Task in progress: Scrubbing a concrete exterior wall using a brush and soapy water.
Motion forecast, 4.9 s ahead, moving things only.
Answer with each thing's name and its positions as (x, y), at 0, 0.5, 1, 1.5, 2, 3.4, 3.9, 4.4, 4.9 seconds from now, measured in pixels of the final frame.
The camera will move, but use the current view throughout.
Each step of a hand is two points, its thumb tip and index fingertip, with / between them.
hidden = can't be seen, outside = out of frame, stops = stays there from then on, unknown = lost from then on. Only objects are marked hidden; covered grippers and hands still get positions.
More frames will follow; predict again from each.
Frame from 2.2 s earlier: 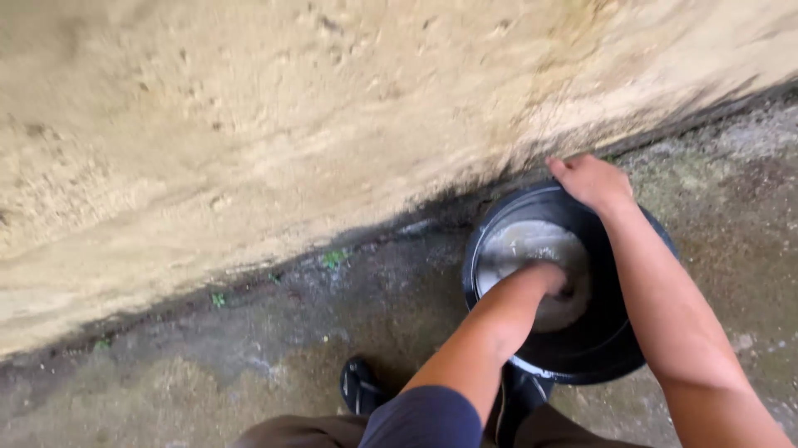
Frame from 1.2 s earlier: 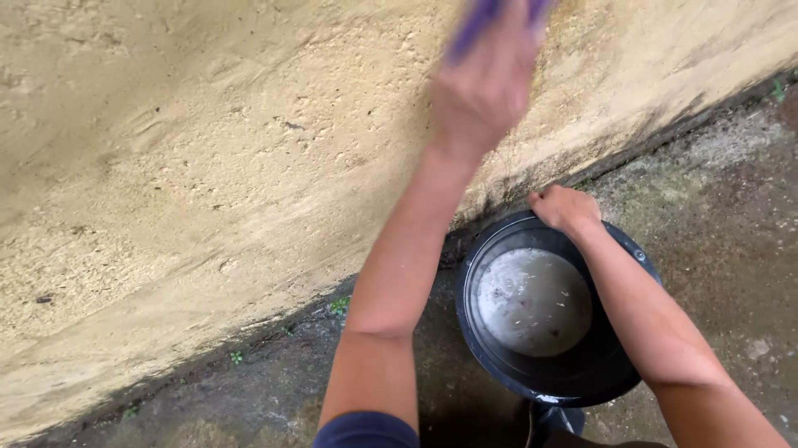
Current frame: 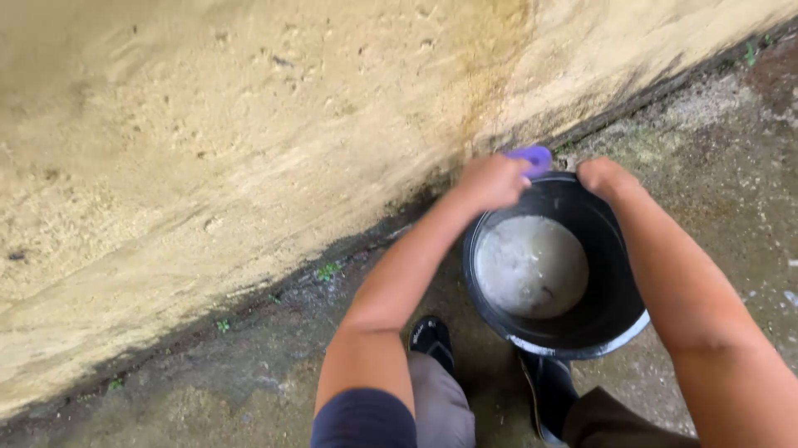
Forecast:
purple scrub brush: (526, 162) (544, 282) (530, 9) (531, 38) (521, 72) (557, 147) (508, 149) (519, 139) (443, 197)
left hand: (525, 187)/(529, 176) (539, 271)/(543, 277) (568, 14)/(550, 13) (548, 65)/(543, 40) (531, 94)/(522, 71) (520, 178)/(554, 155) (503, 169)/(512, 144) (507, 168)/(518, 143) (437, 216)/(445, 203)
right hand: (582, 164)/(584, 171) (568, 181)/(573, 187) (497, 176)/(508, 183) (507, 180)/(516, 191) (510, 180)/(519, 188) (518, 176)/(512, 179) (532, 167)/(536, 169) (537, 174)/(544, 177) (545, 174)/(544, 177)

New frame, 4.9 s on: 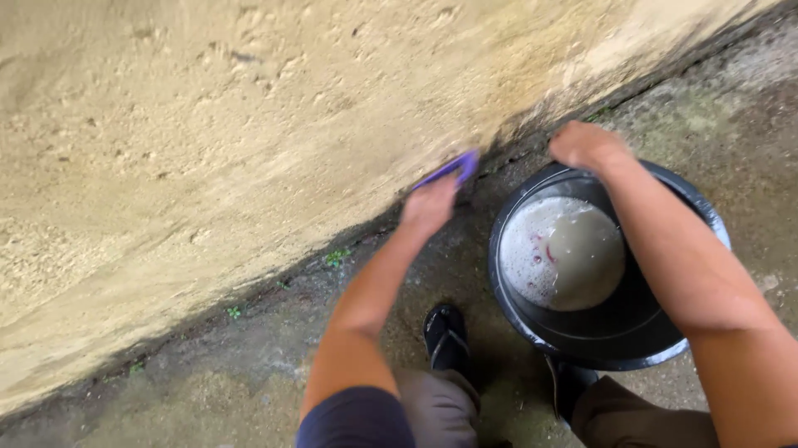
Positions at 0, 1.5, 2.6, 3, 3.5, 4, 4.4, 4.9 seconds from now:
purple scrub brush: (450, 172) (564, 245) (508, 152) (524, 142) (536, 133) (565, 91) (528, 124) (481, 148)
left hand: (444, 192)/(452, 178) (537, 257)/(551, 249) (508, 173)/(501, 165) (531, 161)/(522, 153) (543, 153)/(535, 142) (561, 120)/(564, 106) (524, 141)/(526, 136) (479, 170)/(477, 160)
right hand: (560, 145)/(560, 148) (554, 148)/(547, 157) (575, 141)/(569, 143) (583, 139)/(575, 139) (588, 126)/(585, 127) (589, 119)/(584, 123) (592, 118)/(583, 122) (591, 112)/(585, 114)

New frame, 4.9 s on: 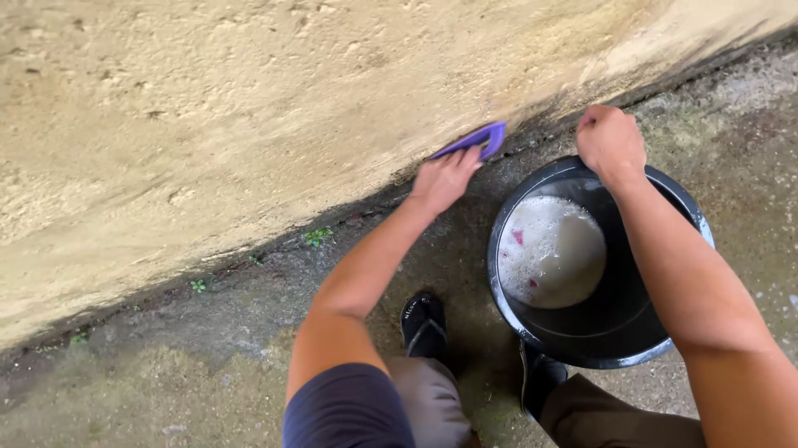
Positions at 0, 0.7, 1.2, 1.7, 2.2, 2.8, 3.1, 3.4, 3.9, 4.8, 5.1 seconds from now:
purple scrub brush: (475, 142) (472, 153) (529, 237) (469, 134) (480, 135) (474, 144) (439, 171) (465, 155) (476, 146) (459, 138) (443, 193)
left hand: (470, 164)/(469, 154) (474, 175)/(468, 167) (556, 254)/(560, 249) (475, 168)/(478, 155) (474, 156)/(481, 138) (458, 170)/(470, 149) (436, 187)/(442, 173) (453, 173)/(464, 159) (473, 162)/(474, 152) (465, 153)/(457, 149) (443, 203)/(438, 200)
right hand: (589, 119)/(582, 121) (587, 119)/(582, 122) (563, 144)/(553, 146) (556, 127)/(555, 127) (573, 121)/(574, 124) (545, 135)/(545, 141) (548, 142)/(544, 144) (550, 137)/(542, 140) (554, 136)/(549, 144) (568, 134)/(560, 138) (555, 140)/(551, 126)

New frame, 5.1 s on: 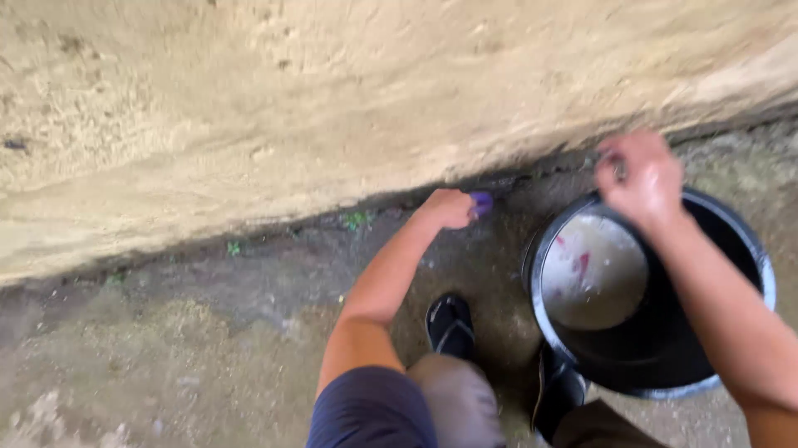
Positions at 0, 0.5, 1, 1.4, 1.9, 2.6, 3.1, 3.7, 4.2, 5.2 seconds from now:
purple scrub brush: (478, 203) (586, 284) (581, 276) (686, 156) (796, 86) outside outside outside outside outside
left hand: (476, 213)/(470, 209) (574, 250)/(584, 221) (583, 259)/(593, 245) (565, 192)/(573, 175) outside (617, 30)/(596, 44) (611, 39)/(589, 56) (607, 32)/(589, 48) (599, 39)/(574, 58) (595, 51)/(570, 66)
right hand: (603, 166)/(602, 151) (599, 291)/(590, 264) (568, 295)/(576, 288) (712, 182)/(716, 137) outside outside unknown

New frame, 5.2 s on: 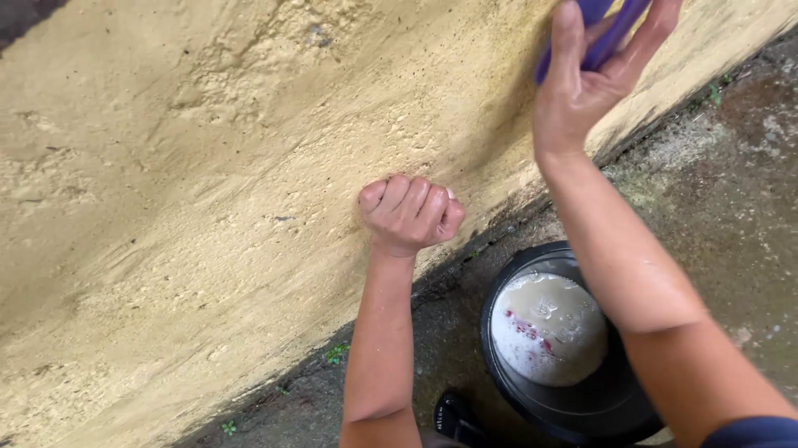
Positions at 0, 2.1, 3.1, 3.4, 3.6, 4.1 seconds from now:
purple scrub brush: (591, 34) hidden (566, 91) (543, 118) (621, 96) (530, 331)
left hand: (441, 191)/(430, 205) (435, 198)/(421, 215) (450, 171)/(433, 195) stops

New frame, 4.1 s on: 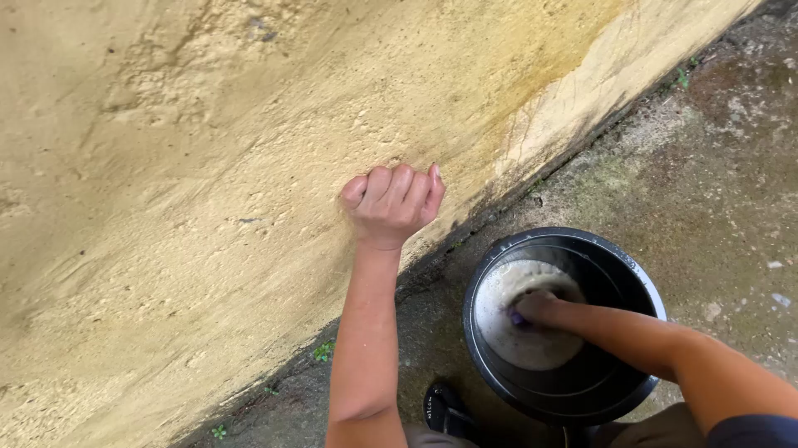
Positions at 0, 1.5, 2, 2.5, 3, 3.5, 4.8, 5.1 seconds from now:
purple scrub brush: (520, 317) (545, 24) (541, 27) (566, 60) outside (513, 307) (473, 159) (564, 110)
left hand: (430, 166)/(414, 193) (418, 165)/(403, 197) (415, 171)/(403, 201) (410, 176)/(402, 205) (412, 175)/(402, 204) (418, 172)/(408, 199) stops
right hand: (533, 324)/(522, 321) (541, 22)/(537, 31) (540, 21)/(540, 21) (579, 35)/(565, 49) outside (509, 316)/(510, 315) (496, 138)/(493, 135) (585, 83)/(567, 93)

